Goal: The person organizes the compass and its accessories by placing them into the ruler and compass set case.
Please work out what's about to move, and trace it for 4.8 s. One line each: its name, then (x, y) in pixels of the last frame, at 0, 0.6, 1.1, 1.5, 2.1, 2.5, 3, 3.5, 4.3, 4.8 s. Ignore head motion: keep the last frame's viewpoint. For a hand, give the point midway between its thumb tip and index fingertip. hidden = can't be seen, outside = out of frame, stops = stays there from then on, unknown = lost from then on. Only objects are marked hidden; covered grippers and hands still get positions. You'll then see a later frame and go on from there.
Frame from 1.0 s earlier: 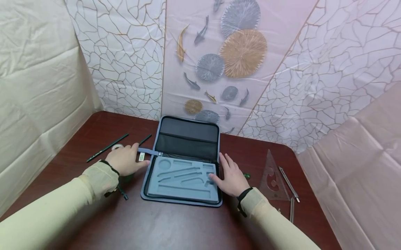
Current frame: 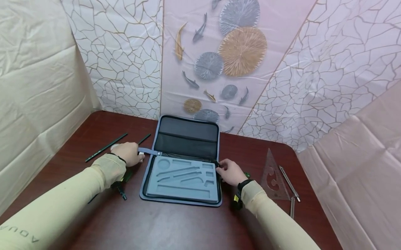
white eraser: (142, 156) (143, 155) (143, 145) (183, 153) (206, 166) stops
left hand: (145, 158) (145, 156) (144, 148) (181, 152) (209, 162) (211, 164) (207, 169) (201, 165) (129, 148) (127, 151)

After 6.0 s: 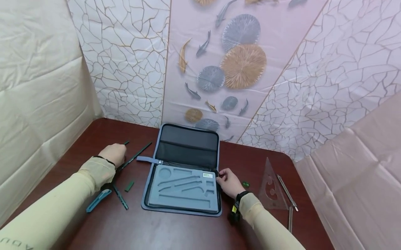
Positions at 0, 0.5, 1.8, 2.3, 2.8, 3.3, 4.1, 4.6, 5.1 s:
left hand: (128, 157) (129, 155) (174, 173) (174, 174) (171, 175) (168, 179) (143, 163) (124, 165) (124, 166)

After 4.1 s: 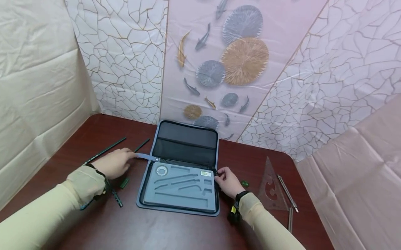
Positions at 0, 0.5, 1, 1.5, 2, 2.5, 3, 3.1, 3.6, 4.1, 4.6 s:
left hand: (140, 160) (120, 162) (120, 163) (120, 164) (119, 162) (122, 161) (130, 155) (134, 153) (165, 160) (191, 178) (212, 187)

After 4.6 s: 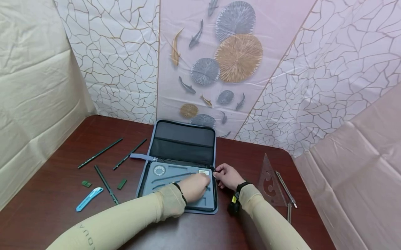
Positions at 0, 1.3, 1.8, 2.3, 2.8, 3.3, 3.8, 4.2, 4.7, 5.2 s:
slim green lead case: (122, 183) (122, 183) (122, 183) hidden hidden hidden hidden hidden (164, 174) hidden
left hand: (210, 185) (208, 192) (199, 191) (159, 171) (133, 174) (132, 175) (131, 179) (139, 179) (170, 173) (178, 167)

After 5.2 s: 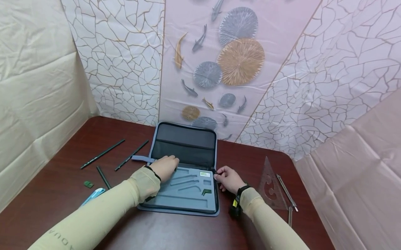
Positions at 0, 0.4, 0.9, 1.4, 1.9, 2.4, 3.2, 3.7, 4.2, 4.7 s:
left hand: (180, 168) (182, 168) (181, 174) (177, 175) (152, 173) (113, 178) (101, 179) (99, 180) stops

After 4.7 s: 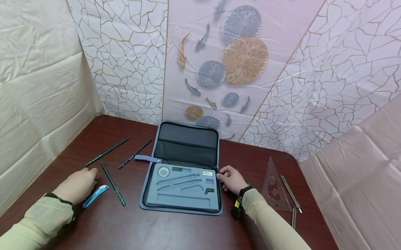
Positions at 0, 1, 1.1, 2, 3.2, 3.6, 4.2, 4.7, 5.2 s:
left hand: (101, 179) (154, 160) (159, 155) (177, 158) (190, 173) (190, 174) (188, 173) stops

